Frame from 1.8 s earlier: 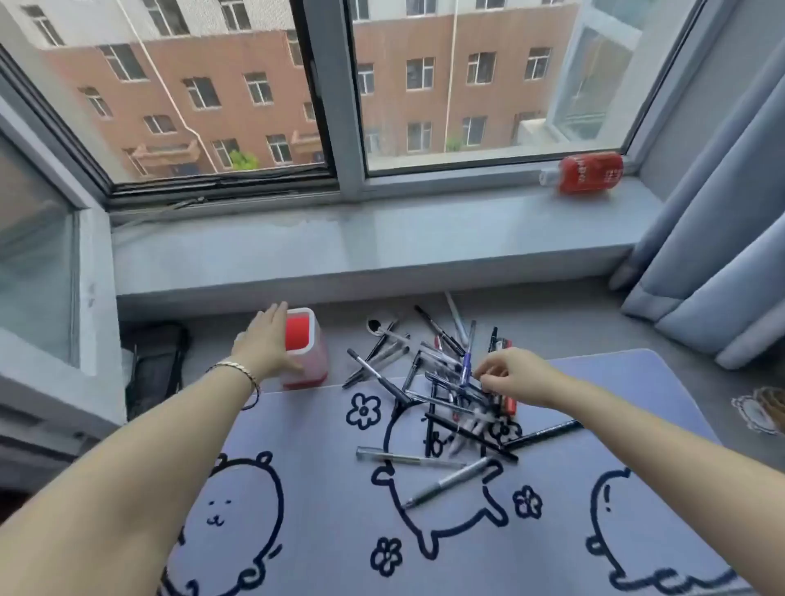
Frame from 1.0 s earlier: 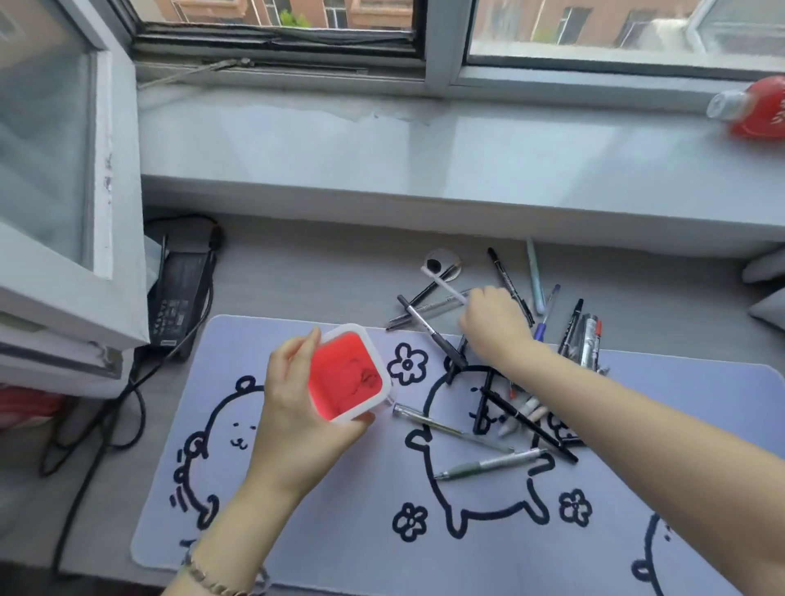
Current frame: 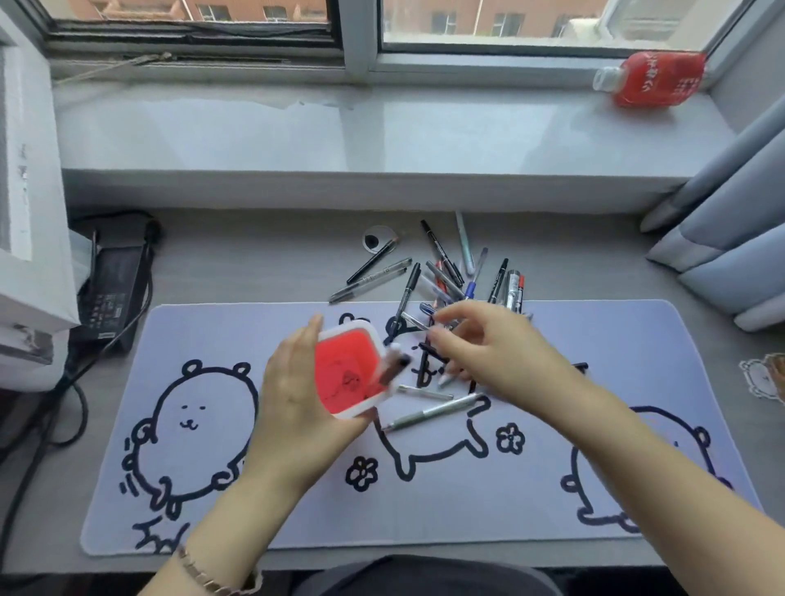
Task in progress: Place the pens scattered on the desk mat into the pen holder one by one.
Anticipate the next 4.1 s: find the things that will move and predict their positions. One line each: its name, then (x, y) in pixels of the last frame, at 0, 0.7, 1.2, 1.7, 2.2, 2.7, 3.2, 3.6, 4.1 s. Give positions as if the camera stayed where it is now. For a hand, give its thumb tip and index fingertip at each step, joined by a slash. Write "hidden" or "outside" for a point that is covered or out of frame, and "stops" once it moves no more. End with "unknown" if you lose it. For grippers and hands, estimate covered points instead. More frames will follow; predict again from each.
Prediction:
white pen holder with red interior: (351, 370) (287, 415) (378, 405) (373, 386) (407, 400) (369, 412) (380, 411) (397, 400) (415, 406)
frosted white pen: (388, 365) (271, 373) (366, 358) (346, 350) (392, 353) (353, 370) (364, 368) (390, 350) (400, 366)
black-capped pen: (395, 369) (295, 378) (387, 372) (370, 353) (416, 368) (374, 370) (385, 370) (412, 358) (419, 368)
pen with green grip: (432, 412) (411, 389) (469, 362) (485, 373) (419, 418) (378, 418) (386, 418) (396, 411) (416, 415)
clear pen with yellowish refill: (423, 393) (377, 371) (510, 302) (374, 363) (411, 365) (386, 375) (395, 374) (411, 371) (431, 367)
slim black marker: (557, 386) (557, 386) (557, 386) (557, 386) (527, 382) (510, 380) (535, 324) (464, 420) (510, 401)
long black pen: (466, 373) (466, 373) (466, 373) (466, 373) (466, 373) (466, 373) (511, 306) (423, 390) (495, 379)
left hand: (377, 411)/(326, 311) (329, 449)/(254, 360) (411, 444)/(355, 345) (409, 419)/(340, 330) (443, 437)/(383, 339) (403, 449)/(345, 350) (423, 439)/(357, 347) (442, 431)/(377, 333) (445, 438)/(390, 338)
right hand: (424, 331)/(421, 319) (411, 392)/(412, 395) (426, 360)/(423, 375) (489, 392)/(463, 392) (486, 353)/(477, 351) (510, 381)/(515, 377) (470, 343)/(470, 359) (417, 396)/(419, 382) (460, 354)/(467, 376)

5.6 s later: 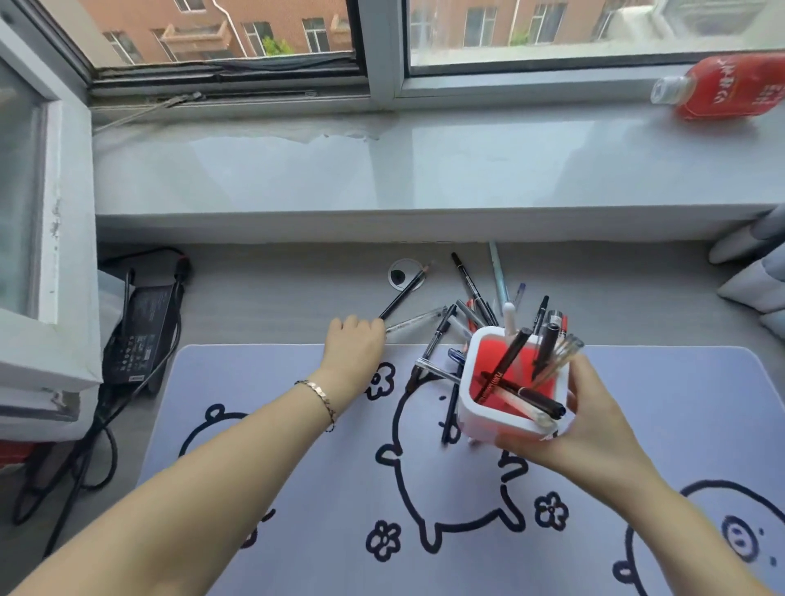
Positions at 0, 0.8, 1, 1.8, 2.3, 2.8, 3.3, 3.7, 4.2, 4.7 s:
white pen holder with red interior: (515, 387) (512, 445) (513, 447) (499, 444) (543, 430) (597, 391) (557, 399) (480, 414) (480, 447) (525, 446)
pair of clear gel pens: (407, 323) (457, 337) (487, 340) (469, 408) hidden hidden hidden hidden hidden hidden
black gel pen with clear cap: (404, 294) (404, 294) (404, 294) (404, 294) (404, 294) (449, 302) (396, 255) (420, 308) (429, 414) hidden
black retractable pen: (434, 340) (434, 340) (434, 340) (434, 340) (434, 340) (444, 314) (385, 278) (415, 354) (398, 386) hidden
left hand: (352, 381)/(364, 352) (512, 386)/(524, 391) (502, 406)/(515, 411) (478, 409)/(452, 354) (512, 425)/(537, 379) (448, 328)/(439, 300) (404, 263)/(408, 274) (440, 322)/(451, 311) (431, 370)/(423, 345) (523, 447)/(521, 363)
right hand: (492, 448)/(517, 368) (465, 481)/(494, 386) (470, 493)/(499, 404) (477, 501)/(508, 393) (509, 487)/(546, 381) (556, 434)/(607, 352) (523, 450)/(569, 356) (436, 465)/(473, 359) (444, 512)/(477, 401) (496, 500)/(526, 397)

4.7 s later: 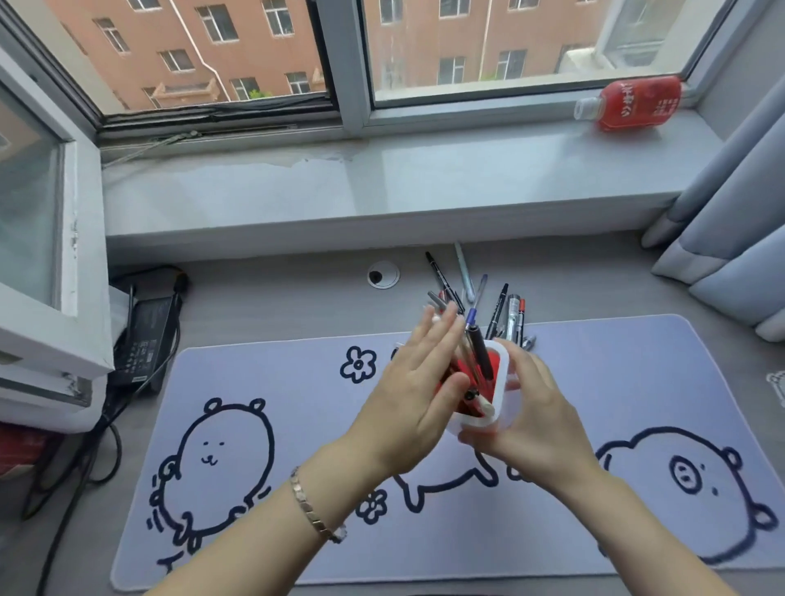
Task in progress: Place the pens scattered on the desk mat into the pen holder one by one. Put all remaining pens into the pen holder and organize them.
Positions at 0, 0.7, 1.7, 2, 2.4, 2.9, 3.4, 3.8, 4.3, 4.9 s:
white pen holder with red interior: (478, 386) (542, 358) (521, 384) (510, 399) (509, 411) (535, 402) (559, 361) (557, 370) (514, 396) (517, 405)
pair of gray and dark blue pens: hidden (456, 353) (421, 340) (467, 384) (495, 378) (529, 383) (571, 330) (567, 339) hidden hidden
pair of gray translucent pens: (446, 313) (446, 313) (446, 313) (446, 313) (446, 313) (446, 313) (461, 333) (430, 299) (478, 383) (504, 368)
left hand: (466, 370)/(465, 312) (435, 353)/(422, 347) (392, 372)/(406, 377) (417, 369)/(399, 382) (479, 348)/(480, 339) (520, 358)/(543, 332) (448, 289)/(435, 295) (415, 275)/(412, 275) (458, 346)/(450, 348) (508, 337)/(487, 337)
right hand: (459, 436)/(476, 345) (524, 398)/(549, 325) (502, 429)/(529, 349) (495, 450)/(518, 356) (491, 452)/(518, 366) (507, 453)/(536, 367) (538, 402)/(569, 328) (537, 415)/(564, 337) (492, 440)/(517, 353) (492, 450)/(525, 354)

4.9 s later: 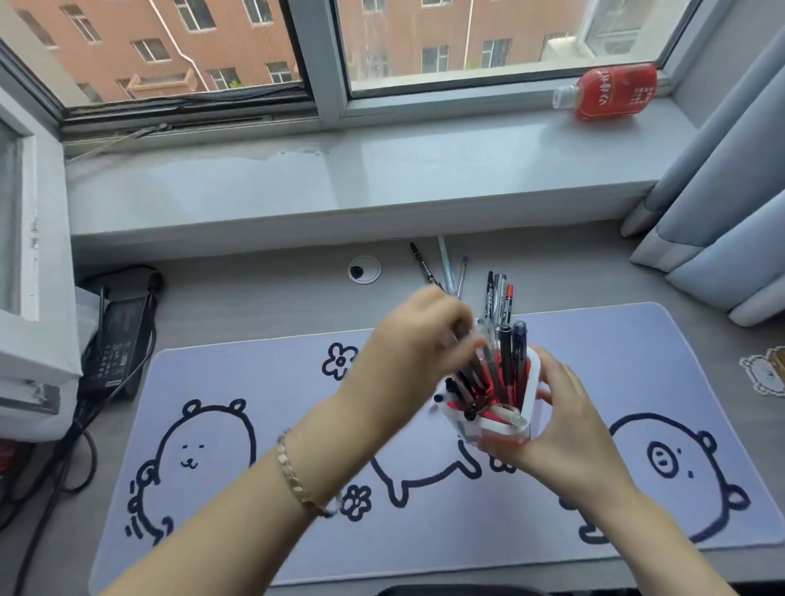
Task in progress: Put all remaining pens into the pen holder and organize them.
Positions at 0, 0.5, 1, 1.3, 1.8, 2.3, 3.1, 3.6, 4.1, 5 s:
white pen holder with red interior: (495, 398) (520, 396) (552, 378) (543, 362) (499, 377) (482, 401) (473, 424) (478, 414) (421, 384) (379, 386)
pair of gray translucent pens: (481, 362) (516, 351) (541, 343) (532, 330) hidden hidden hidden hidden hidden hidden
bunch of red, black and clear pens: hidden hidden (427, 331) (435, 314) (403, 276) (453, 347) (468, 404) (473, 424) (413, 366) (370, 371)
bunch of black and red markers: (503, 301) (503, 301) (503, 301) (503, 301) (503, 301) (503, 301) (503, 301) (503, 301) (503, 301) (518, 291)
left hand: (483, 332)/(463, 332) (500, 349)/(506, 303) (416, 317)/(415, 327) (441, 309)/(431, 309) (410, 262)/(423, 252) (456, 357)/(468, 286) (509, 339)/(528, 261) (484, 404)/(488, 324) (449, 434)/(412, 322) (408, 426)/(361, 334)
right hand: (471, 444)/(504, 347) (487, 443)/(515, 359) (526, 413)/(558, 346) (516, 397)/(549, 333) (477, 419)/(506, 342) (462, 445)/(486, 355) (458, 464)/(480, 360) (456, 471)/(473, 365) (480, 418)/(456, 332) (495, 289)/(502, 280)

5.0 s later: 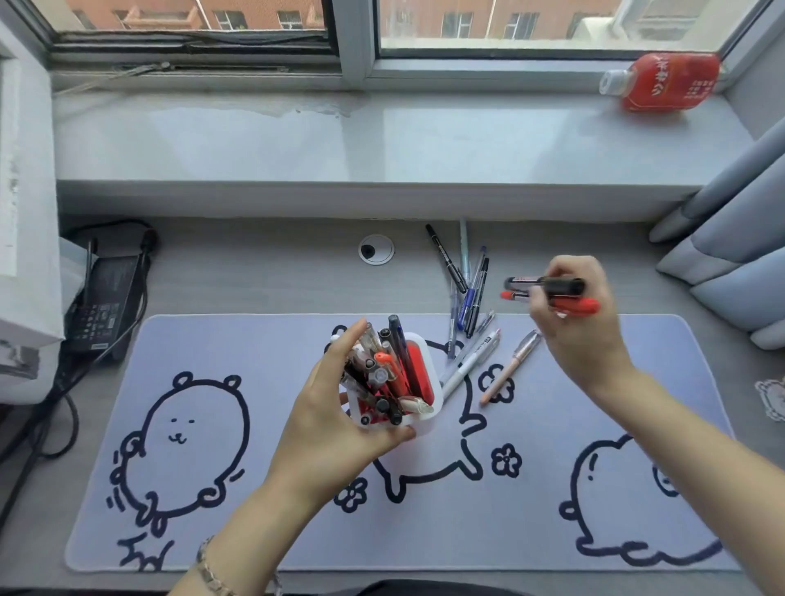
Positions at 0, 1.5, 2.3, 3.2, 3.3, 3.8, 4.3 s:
white pen holder with red interior: (396, 387) (406, 403) (383, 415) (405, 419) (411, 420) (433, 432) (410, 410)
bunch of black and red markers: (552, 295) (429, 370) (405, 394) (431, 372) (430, 361) (450, 374) (426, 360)
bunch of white and pink pens: (485, 362) (485, 362) (469, 364) (466, 404) (458, 404) (484, 404) (415, 391)
left hand: (423, 431)/(382, 328) (433, 431)/(377, 325) (420, 449)/(364, 342) (442, 437)/(381, 329) (449, 435)/(387, 326) (467, 451)/(413, 345) (440, 433)/(392, 332)
right hand: (528, 290)/(538, 281) (487, 322)/(478, 303) (472, 349)/(501, 334) (449, 394)/(449, 349) (440, 395)/(434, 345) (519, 334)/(509, 325) (428, 389)/(394, 341)

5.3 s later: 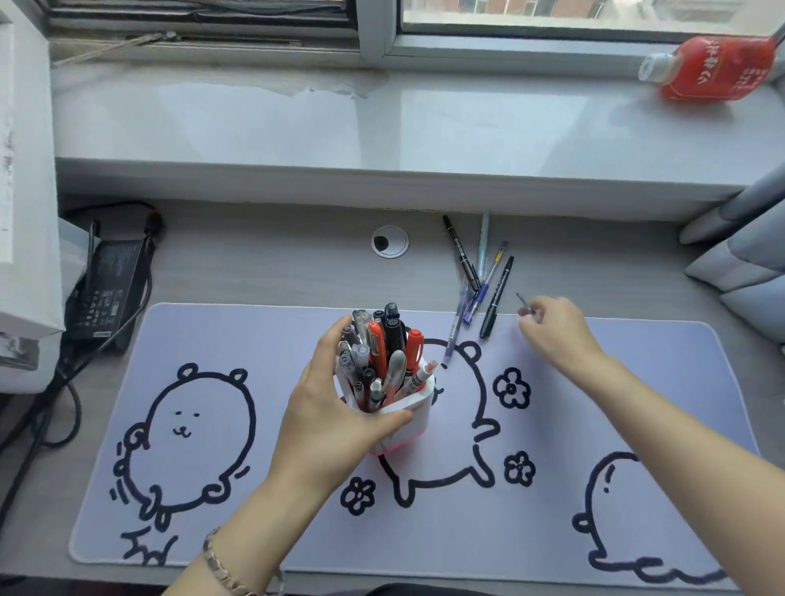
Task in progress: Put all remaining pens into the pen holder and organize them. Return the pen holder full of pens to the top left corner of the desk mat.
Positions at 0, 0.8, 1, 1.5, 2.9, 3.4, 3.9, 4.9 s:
white pen holder with red interior: (390, 393) (408, 420) (422, 434) (411, 454) (372, 362) (357, 343) (403, 396) (437, 446)
bunch of black and red markers: (405, 344) (429, 362) (431, 371) (435, 393) (394, 313) (379, 297) hidden hidden
bunch of white and pink pens: (408, 380) (429, 401) (431, 410) (438, 433) (397, 348) (383, 333) (435, 406) hidden
black marker with white lettering: (497, 297) (531, 339) (448, 378) hidden hidden hidden hidden hidden
clear gel pen: (526, 305) (591, 362) (472, 388) (578, 347) hidden hidden hidden hidden
blue ballpoint pen: (486, 283) (486, 283) (486, 283) (486, 283) (488, 243) (473, 239) (542, 328) (460, 406)
thin black twin-tip marker: (461, 253) (461, 253) (461, 253) (461, 253) (461, 253) (444, 232) (474, 357) hidden
left hand: (426, 413)/(370, 316) (452, 435)/(396, 329) (456, 454)/(408, 339) (456, 466)/(402, 365) (404, 380)/(357, 290) (393, 366)/(343, 277) (450, 452)/(401, 318) (470, 498)/(432, 356)
right hand: (530, 321)/(523, 317) (518, 342)/(595, 281) (448, 386)/(450, 356) (615, 305)/(685, 245) (490, 252)/(486, 250) (466, 248)/(465, 251) (515, 361)/(564, 362) (417, 415)/(424, 379)

